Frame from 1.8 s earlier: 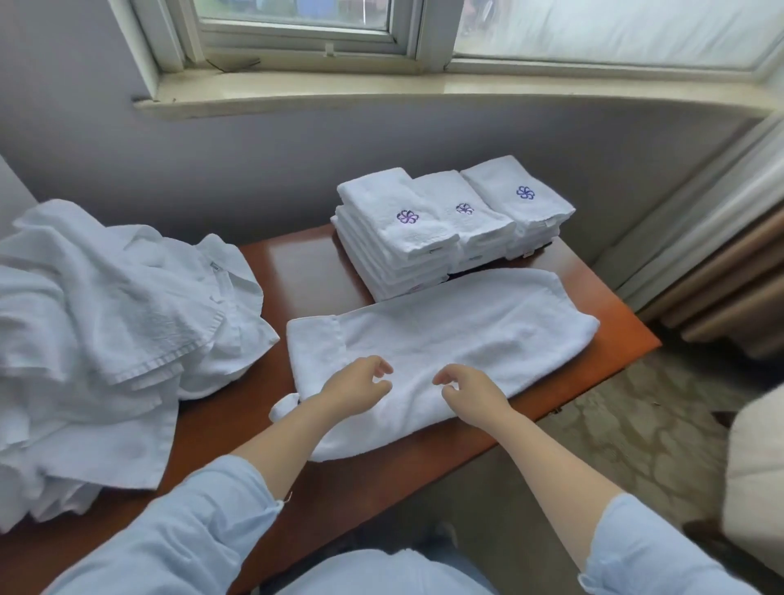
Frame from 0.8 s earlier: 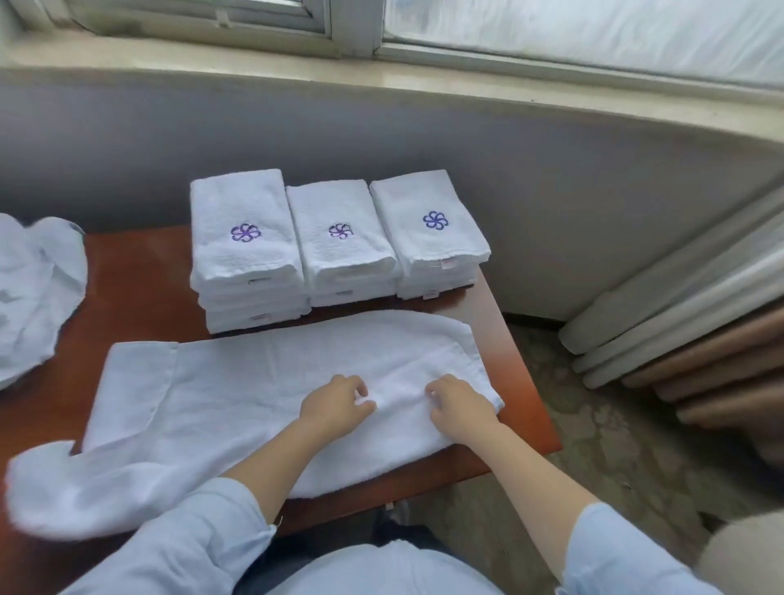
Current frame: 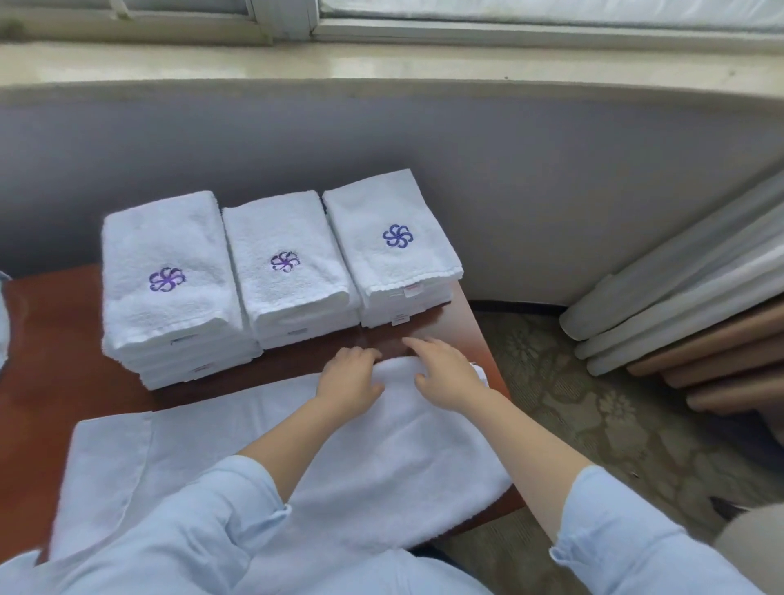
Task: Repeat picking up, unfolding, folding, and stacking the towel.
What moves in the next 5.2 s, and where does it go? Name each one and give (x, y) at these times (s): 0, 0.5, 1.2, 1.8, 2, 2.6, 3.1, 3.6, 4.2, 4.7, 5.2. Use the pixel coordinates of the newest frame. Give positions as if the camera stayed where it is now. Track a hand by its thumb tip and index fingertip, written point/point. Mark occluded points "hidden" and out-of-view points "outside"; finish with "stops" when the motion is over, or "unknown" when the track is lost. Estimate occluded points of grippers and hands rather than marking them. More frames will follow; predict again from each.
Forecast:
white towel with red flower: (294, 466) (299, 449) (275, 470) (282, 475) (283, 471) (301, 455) (321, 458) (305, 465) (190, 498) (218, 490) (236, 502)
left hand: (381, 378)/(379, 352) (365, 350)/(370, 331) (375, 449)/(366, 446) (402, 454)/(386, 456) (393, 429)/(378, 433) (398, 421)/(400, 406) (184, 488)/(185, 468) (57, 553)/(66, 534) outside outside outside
right hand: (421, 373)/(407, 338) (446, 334)/(433, 307) (440, 419)/(434, 419) (476, 447)/(475, 457) (478, 414)/(462, 403) (453, 451)/(446, 412) (274, 465)/(254, 436) (140, 497)/(172, 512) outside (40, 561)/(12, 580) (81, 517)/(87, 527)

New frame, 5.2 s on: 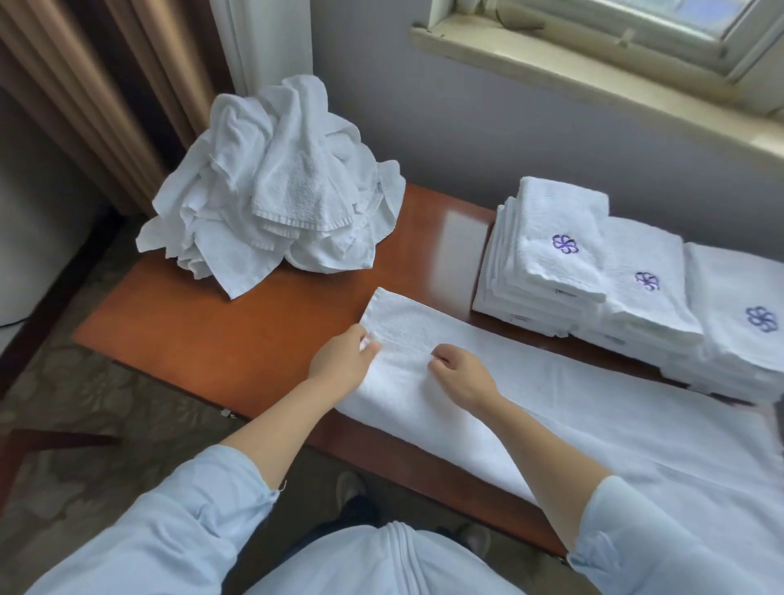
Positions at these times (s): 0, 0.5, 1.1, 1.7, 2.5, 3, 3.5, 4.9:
white towel with red flower: (564, 436) (555, 436) (547, 438) (545, 439) (542, 437) (566, 468) (556, 486) (472, 413)
left hand: (374, 336)/(366, 340) (326, 382)/(324, 362) (400, 409)/(413, 385) (410, 345)/(414, 319) (408, 326)/(412, 328) (397, 365)/(395, 365) (387, 459)/(393, 414) (513, 442)/(526, 421)
right hand: (438, 366)/(443, 375) (424, 374)/(414, 360) (457, 416)/(443, 399) (483, 373)/(481, 344) (516, 376)/(505, 360) (531, 410)/(523, 404) (495, 487)/(489, 454) (587, 455)/(567, 437)

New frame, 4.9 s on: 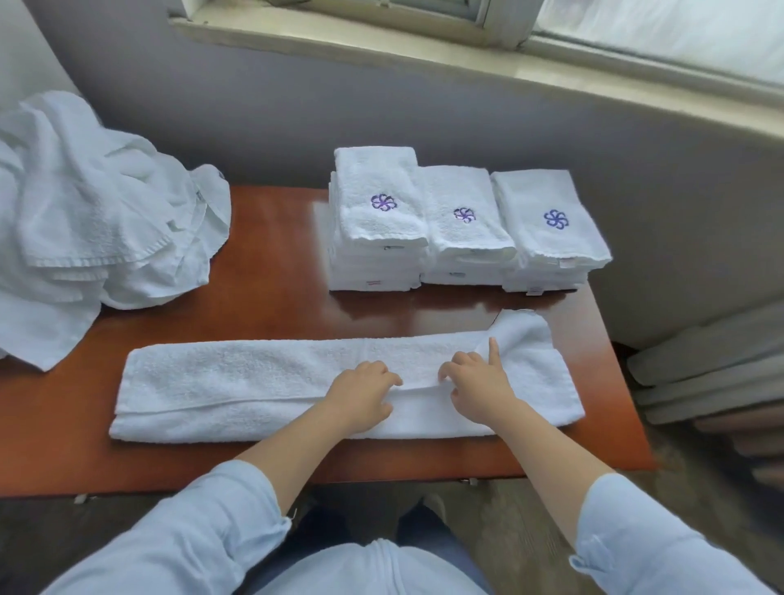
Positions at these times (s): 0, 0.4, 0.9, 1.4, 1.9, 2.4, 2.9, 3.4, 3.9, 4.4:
white towel with red flower: (355, 386) (371, 390) (393, 389) (391, 393) (392, 394) (382, 395) (369, 395) (369, 395) (378, 400) (437, 395)
left hand: (391, 398)/(401, 374) (431, 391)/(444, 375) (450, 387)/(454, 388) (451, 402)/(462, 387) (338, 414)/(340, 380) (183, 411)/(192, 393) (169, 393)/(152, 366) (167, 393)/(155, 377) (267, 359)/(280, 329) (361, 354)/(384, 340)
right hand: (456, 382)/(439, 374) (513, 377)/(492, 371) (561, 374)/(556, 378) (526, 385)/(523, 386) (414, 394)/(393, 371) (254, 400)/(251, 364) (240, 414)/(250, 369) (237, 413)/(249, 369) (273, 319)/(254, 341) (406, 369)/(396, 363)

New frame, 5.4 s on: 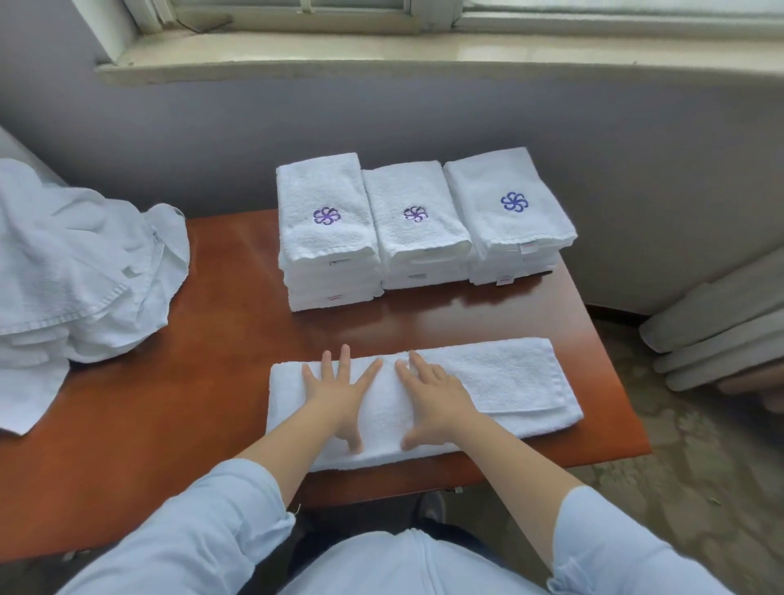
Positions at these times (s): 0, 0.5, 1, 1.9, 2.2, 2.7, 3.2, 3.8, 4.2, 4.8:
white towel with red flower: (423, 402) (400, 402) (394, 403) (344, 405) (337, 411) (333, 423) (337, 427) (355, 438) (366, 451) (407, 392)
left hand: (358, 445)/(376, 354) (459, 423)/(473, 362) (485, 412)/(487, 377) (342, 314)/(351, 327) (285, 381)/(276, 382) (262, 414)/(239, 406) (266, 442)/(301, 383) (288, 492)/(312, 392) (284, 484)/(323, 411) (319, 438)/(356, 345)
right hand: (402, 440)/(400, 360) (513, 388)/(536, 355) (525, 373)/(549, 358) (359, 315)/(333, 338) (334, 364)/(322, 352) (287, 452)/(316, 369) (307, 470)/(317, 377) (359, 473)/(385, 427) (357, 491)/(399, 446) (408, 455)/(436, 385)

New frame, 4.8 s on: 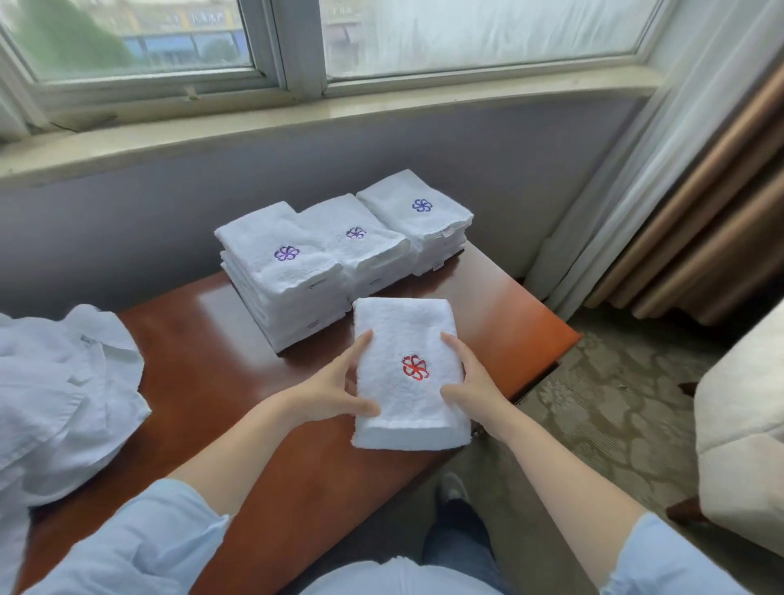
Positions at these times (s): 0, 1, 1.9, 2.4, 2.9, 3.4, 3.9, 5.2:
white towel with red flower: (409, 372) (359, 199) (348, 214) stops
white towel with red flower: (31, 399) (31, 399) (31, 399) (31, 399) (31, 399) (31, 399) (10, 413) (257, 424)
left hand: (377, 414)/(371, 332) (354, 224)/(323, 173) (342, 236)/(330, 215) (261, 307)/(225, 281) outside outside outside (283, 399)/(280, 402)
right hand: (448, 395)/(442, 337) (402, 190)/(374, 156) (385, 225)/(363, 200) (307, 284)/(262, 252) (70, 366)/outside outside outside (314, 365)/(315, 374)

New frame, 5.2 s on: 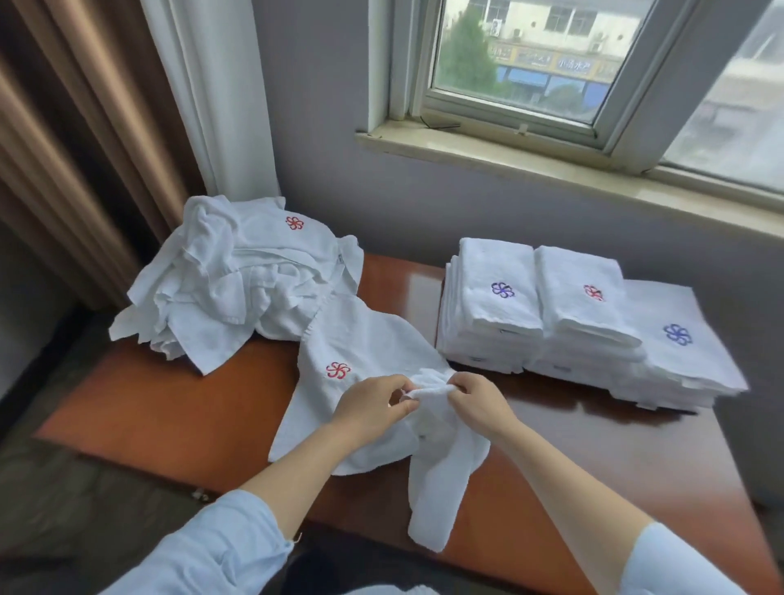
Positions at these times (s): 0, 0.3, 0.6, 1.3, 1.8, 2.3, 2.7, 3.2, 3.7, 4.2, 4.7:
white towel with red flower: (386, 399) (408, 423) (410, 425) (407, 422) (413, 418) (476, 431) (554, 490) (572, 496) (541, 492) (504, 485) (409, 454)
left hand: (416, 400)/(413, 399) (444, 438)/(440, 433) (391, 431)/(391, 421) (322, 403)/(336, 360) (349, 362)/(345, 366) (510, 320)/(502, 324) (669, 434)/(692, 417) (663, 495)/(702, 483) (532, 468)/(537, 442) (456, 502)/(468, 424) (346, 465)/(375, 392)
right hand: (456, 396)/(452, 404) (489, 425)/(478, 422) (422, 411)/(412, 392) (358, 418)/(379, 360) (377, 373)/(375, 378) (539, 333)/(527, 332) (718, 432)/(699, 419) (756, 492)/(743, 464) (579, 484)/(563, 457) (482, 511)/(494, 439) (373, 467)/(392, 409)

